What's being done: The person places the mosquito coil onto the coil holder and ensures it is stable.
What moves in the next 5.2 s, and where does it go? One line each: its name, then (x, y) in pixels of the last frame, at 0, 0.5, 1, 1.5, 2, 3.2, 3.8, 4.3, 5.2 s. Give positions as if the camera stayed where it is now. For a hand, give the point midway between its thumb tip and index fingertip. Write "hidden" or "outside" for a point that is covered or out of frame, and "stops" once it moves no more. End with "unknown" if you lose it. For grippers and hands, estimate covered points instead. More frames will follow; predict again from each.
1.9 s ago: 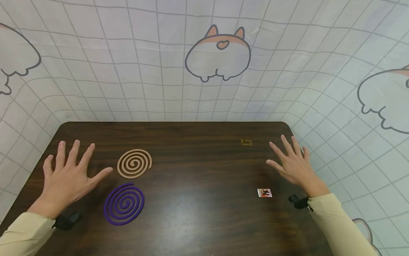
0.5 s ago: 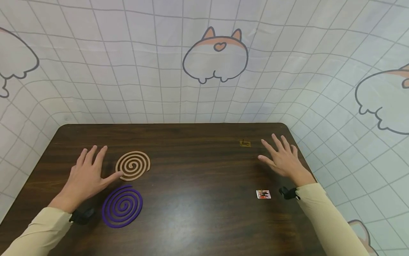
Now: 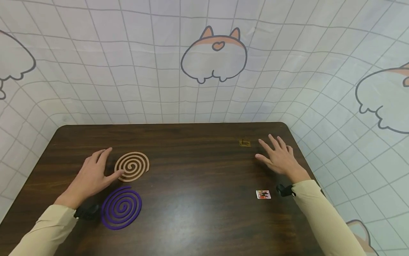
left hand: (121, 159) (122, 160) (125, 161) (127, 161) (128, 162) (131, 161) (133, 161) (131, 161) (131, 156)

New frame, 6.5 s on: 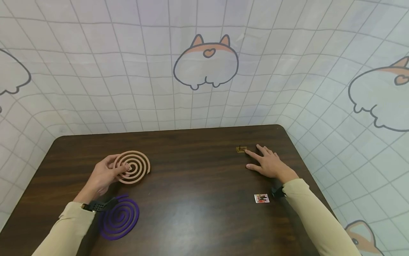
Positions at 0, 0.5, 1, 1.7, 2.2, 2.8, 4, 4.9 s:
tan spiral mosquito coil: (132, 167) (139, 162) (147, 157) (156, 153) (163, 150) (171, 149) (184, 146) (195, 144)
left hand: (129, 158) (135, 154) (142, 150) (152, 145) (160, 143) (168, 142) (180, 138) (191, 137)

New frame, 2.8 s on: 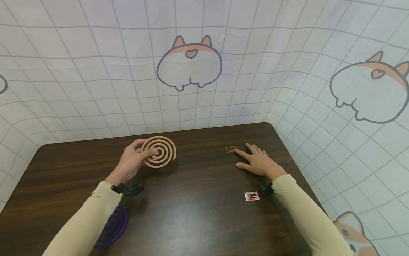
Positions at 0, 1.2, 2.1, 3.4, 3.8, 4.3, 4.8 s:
tan spiral mosquito coil: (158, 151) (172, 148) (183, 146) (197, 143) (201, 143) (206, 145) (212, 146)
left hand: (155, 144) (168, 141) (179, 139) (192, 136) (197, 136) (202, 138) (207, 138)

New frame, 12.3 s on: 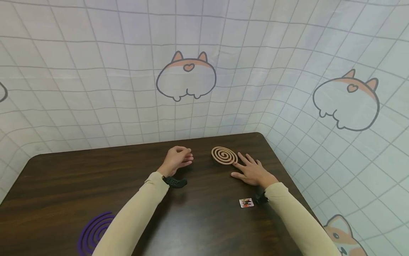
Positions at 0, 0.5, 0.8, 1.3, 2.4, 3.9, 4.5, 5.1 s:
left hand: (190, 149) (186, 149) (183, 150) (178, 152) (158, 167) (101, 190) (91, 207) (95, 214)
right hand: (231, 166) (232, 168) (233, 170) (237, 172) (247, 187) (246, 203) stops

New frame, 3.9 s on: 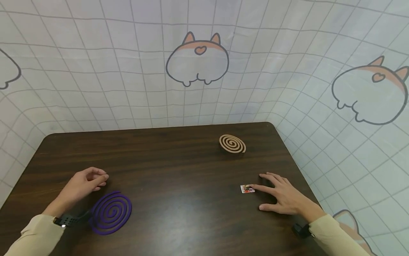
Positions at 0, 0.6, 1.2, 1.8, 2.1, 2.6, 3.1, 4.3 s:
purple spiral mosquito coil: (111, 213) (111, 213) (111, 213) (114, 212) (114, 212) (115, 210) (116, 208) (142, 202)
left hand: (111, 173) (102, 189) (106, 195) (114, 198) (114, 198) (114, 197) (118, 195) (140, 192)
right hand: (253, 193) (253, 193) (252, 191) (248, 187) stops

